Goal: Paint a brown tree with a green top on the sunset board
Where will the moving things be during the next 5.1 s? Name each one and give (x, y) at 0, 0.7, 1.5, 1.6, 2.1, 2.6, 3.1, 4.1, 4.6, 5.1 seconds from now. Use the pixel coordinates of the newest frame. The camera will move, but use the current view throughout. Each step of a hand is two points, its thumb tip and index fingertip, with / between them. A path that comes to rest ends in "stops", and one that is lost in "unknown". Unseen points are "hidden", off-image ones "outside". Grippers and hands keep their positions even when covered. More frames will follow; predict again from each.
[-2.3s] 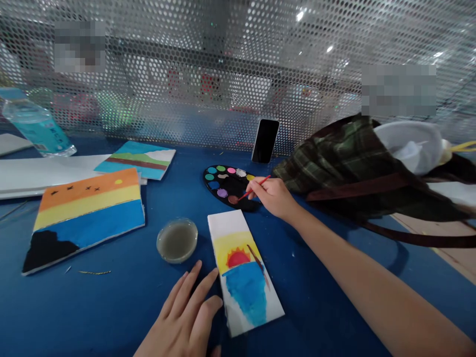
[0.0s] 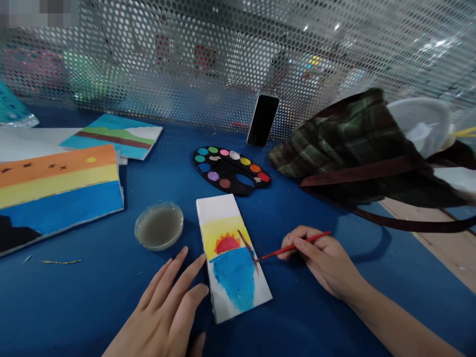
red paintbrush: (292, 247) (292, 245) (295, 251) (293, 248) (297, 252) (300, 262) (305, 264) (306, 266) (306, 276) (308, 280)
right hand: (291, 236)/(287, 248) (291, 234)/(286, 244) (293, 238)/(291, 250) (293, 238)/(291, 248) (295, 242)/(292, 256) (298, 249)/(295, 263) (303, 255)/(298, 267) (302, 258)/(296, 270) (301, 269)/(296, 284) (303, 270)/(300, 284)

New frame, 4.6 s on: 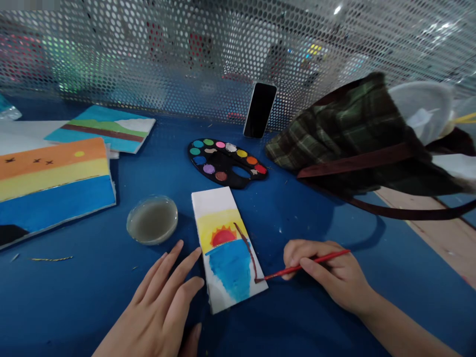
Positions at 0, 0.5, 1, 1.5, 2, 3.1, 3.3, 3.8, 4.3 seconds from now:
red paintbrush: (302, 266) (303, 269) (304, 260) (304, 267) (305, 271) (305, 262) (304, 271) (305, 263) (305, 255)
right hand: (297, 259)/(291, 273) (299, 260)/(296, 273) (299, 252)/(294, 266) (298, 256)/(294, 272) (299, 263)/(297, 277) (299, 254)/(294, 267) (299, 262)/(297, 277) (300, 256)/(296, 271) (300, 248)/(293, 260)

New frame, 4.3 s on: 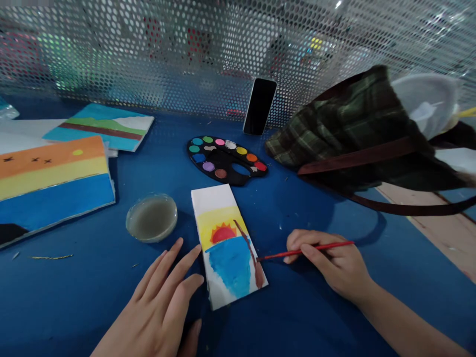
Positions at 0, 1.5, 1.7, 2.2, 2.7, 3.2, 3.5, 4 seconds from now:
red paintbrush: (305, 251) (304, 260) (305, 262) (307, 268) (317, 271) (311, 279) stops
right hand: (301, 245)/(293, 257) (298, 249)/(293, 262) (300, 252)/(294, 266) (301, 258)/(295, 271) (310, 262)/(304, 276) (303, 268)/(296, 280) (303, 272)/(296, 286) (304, 268)/(297, 282)

